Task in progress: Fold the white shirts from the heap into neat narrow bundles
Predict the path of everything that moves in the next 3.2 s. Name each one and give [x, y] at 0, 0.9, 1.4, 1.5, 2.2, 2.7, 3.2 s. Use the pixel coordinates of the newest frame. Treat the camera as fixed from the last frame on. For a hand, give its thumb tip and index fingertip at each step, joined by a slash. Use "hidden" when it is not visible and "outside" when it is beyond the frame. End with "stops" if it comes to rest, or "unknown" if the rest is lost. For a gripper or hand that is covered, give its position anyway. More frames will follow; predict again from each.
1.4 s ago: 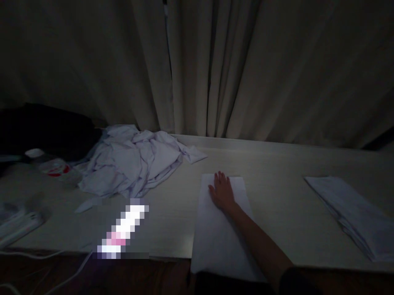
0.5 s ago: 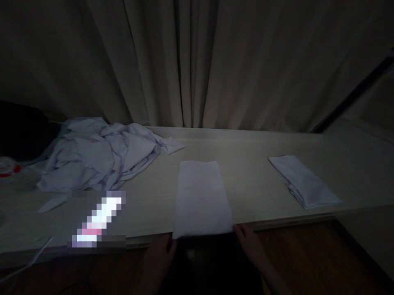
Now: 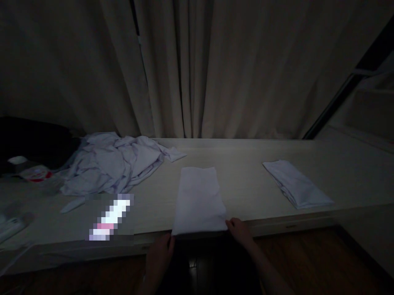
folded white shirt: [199, 198] [198, 199] [197, 199] [198, 201] [199, 204] [197, 207] [197, 207]
left hand: [173, 237]/[173, 241] [171, 232]/[172, 232] [165, 235]/[166, 233] [168, 238]/[169, 234] [171, 232]/[171, 236] [172, 234]/[171, 239] [172, 233]/[172, 239]
right hand: [228, 219]/[230, 228] [219, 217]/[218, 230] [219, 219]/[221, 234] [220, 220]/[222, 235] [225, 216]/[225, 228] [216, 198]/[216, 204] [216, 188]/[217, 193]

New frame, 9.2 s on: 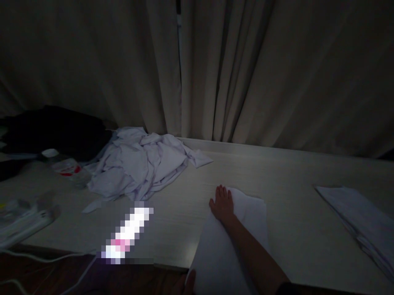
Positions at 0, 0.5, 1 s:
right hand: [211, 200]/[218, 188] [222, 201]/[227, 188] [239, 208]/[244, 197]

